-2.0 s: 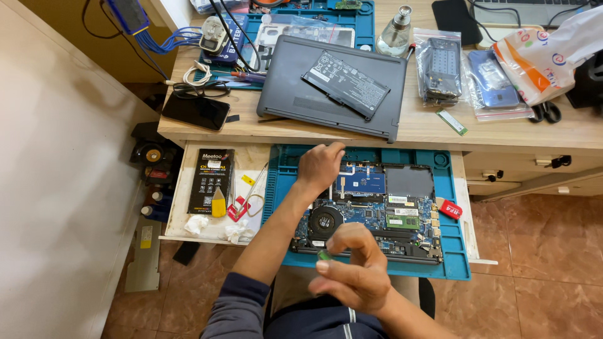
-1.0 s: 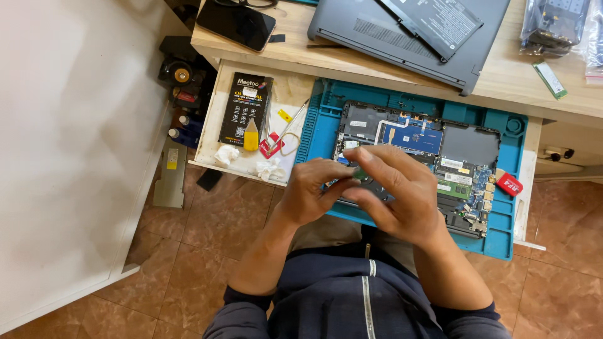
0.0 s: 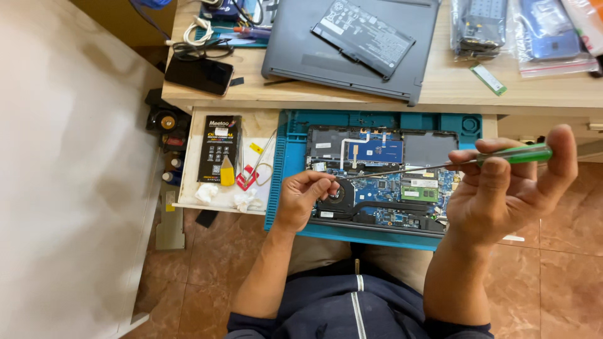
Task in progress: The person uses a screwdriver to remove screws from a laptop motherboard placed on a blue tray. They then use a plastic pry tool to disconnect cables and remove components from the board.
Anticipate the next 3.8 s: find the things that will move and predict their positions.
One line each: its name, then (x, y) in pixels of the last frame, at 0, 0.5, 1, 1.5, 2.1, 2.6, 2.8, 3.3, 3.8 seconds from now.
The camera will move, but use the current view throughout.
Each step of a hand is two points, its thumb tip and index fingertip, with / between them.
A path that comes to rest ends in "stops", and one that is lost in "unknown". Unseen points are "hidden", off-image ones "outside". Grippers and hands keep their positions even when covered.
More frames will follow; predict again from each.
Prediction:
green-handled screwdriver: (443, 166) (541, 174) (459, 78) (436, 69) stops
left hand: (329, 183)/(334, 178) (364, 120)/(356, 124) (310, 148)/(304, 141) (290, 192)/(297, 182) (301, 184)/(305, 178) stops
right hand: (501, 157)/(561, 133) outside (453, 110)/(450, 110) (417, 121)/(420, 100) (330, 193)/(328, 184) (323, 192)/(322, 185) (319, 189)/(317, 179) (319, 176)/(316, 173) (323, 171)/(320, 163)

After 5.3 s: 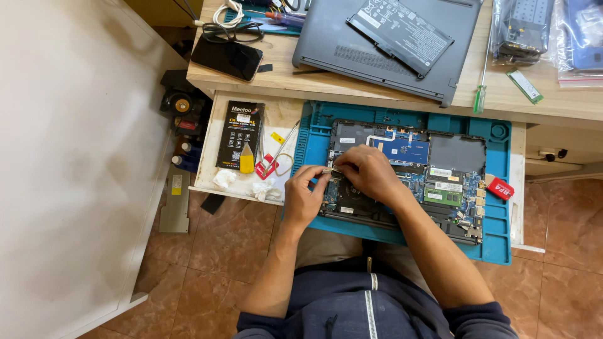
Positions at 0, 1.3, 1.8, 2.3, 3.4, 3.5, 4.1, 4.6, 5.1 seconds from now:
small Wi-Fi card with white label: hidden hidden (356, 179) (355, 181) (355, 181) (357, 182) (347, 180) (356, 192) (348, 183)
right hand: (340, 167)/(338, 165) (339, 174)/(339, 175) (347, 180)/(344, 177) (344, 180)/(341, 177) (343, 175)/(338, 169) (346, 179)/(342, 173) (337, 178)/(331, 153) (345, 190)/(340, 167) (339, 183)/(332, 172)

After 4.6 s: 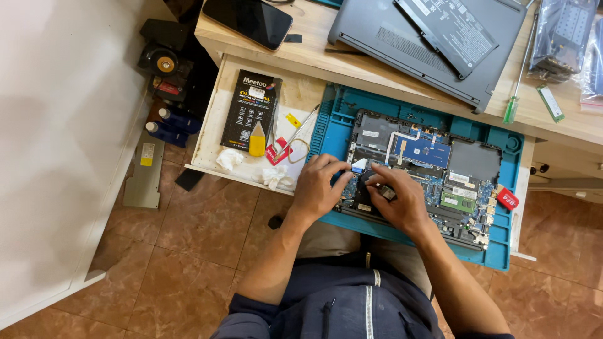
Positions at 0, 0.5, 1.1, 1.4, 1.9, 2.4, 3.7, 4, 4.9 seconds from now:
small Wi-Fi card with white label: (386, 192) (378, 182) hidden hidden hidden hidden hidden hidden hidden
right hand: (370, 187)/(371, 163) (363, 179)/(361, 167) (361, 177)/(358, 174) (362, 177)/(362, 176) (361, 180)/(363, 182) (361, 183)/(363, 185) (361, 183)/(364, 186) (363, 191)/(366, 193) (360, 183)/(358, 184)

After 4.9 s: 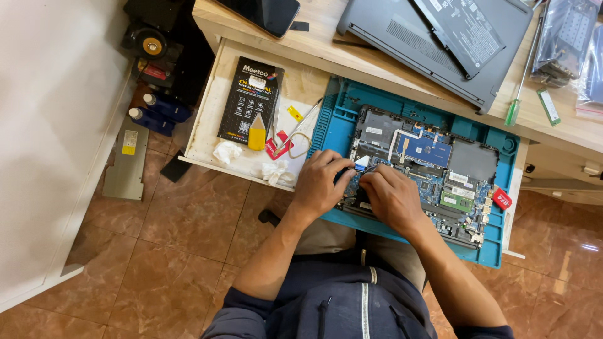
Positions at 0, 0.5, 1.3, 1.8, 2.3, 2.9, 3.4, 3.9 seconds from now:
small Wi-Fi card with white label: hidden hidden hidden hidden (352, 166) (355, 187) (367, 177) (367, 173)
left hand: (352, 169)/(352, 167) (356, 168)/(359, 167) (349, 166)/(353, 164) (349, 164)/(352, 163) (347, 166)/(349, 163) (360, 178)/(361, 177) stops
right hand: (364, 180)/(363, 181) (372, 180)/(371, 179) (374, 179)/(376, 178) (358, 177)/(362, 180) (380, 188)/(378, 185) (347, 208)/(354, 190) (392, 207)/(398, 194) (393, 206)/(396, 195)

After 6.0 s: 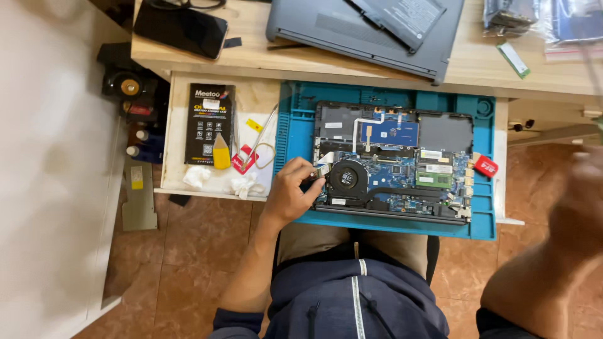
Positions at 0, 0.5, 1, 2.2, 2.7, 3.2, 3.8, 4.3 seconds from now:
green-handled screwdriver: (594, 85) (405, 180) (370, 164) (336, 195) (349, 195) (334, 189) (351, 194) (353, 198)
small Wi-Fi card with white label: (322, 171) (319, 171) (320, 171) (319, 172) (314, 169) (311, 177) stops
right hand: (584, 140)/(580, 126) (442, 171)/(462, 157) (395, 155)/(410, 142) (381, 208)/(369, 195) (388, 213)/(376, 195) (368, 196)/(369, 179) (381, 203)/(390, 179) (381, 203)/(387, 192)

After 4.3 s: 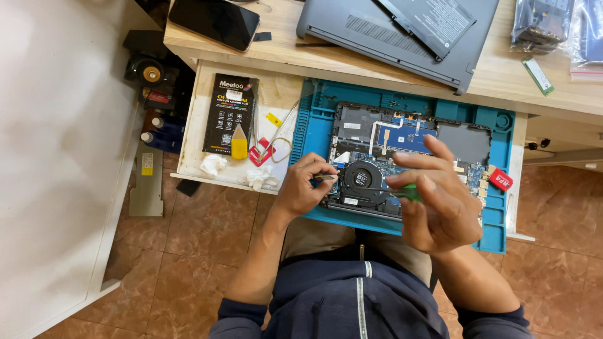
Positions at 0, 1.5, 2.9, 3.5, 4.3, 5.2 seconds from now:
green-handled screwdriver: (388, 190) (433, 189) (517, 51) stops
small Wi-Fi card with white label: (328, 177) (331, 177) (326, 179) (311, 218) (304, 209) (307, 206)
small blue USB circuit board: hidden hidden (333, 188) (333, 188) (428, 50) (539, 68)
left hand: (332, 178)/(336, 175) (341, 176)/(342, 174) (337, 178)/(339, 176) (330, 202)/(331, 198) (324, 196)/(324, 193) (325, 193)/(326, 189)
right hand: (411, 200)/(421, 187) (402, 199)/(422, 184) (451, 133)/(463, 110) (325, 176)/(329, 169) (452, 47)/(457, 47) (549, 75)/(561, 70)

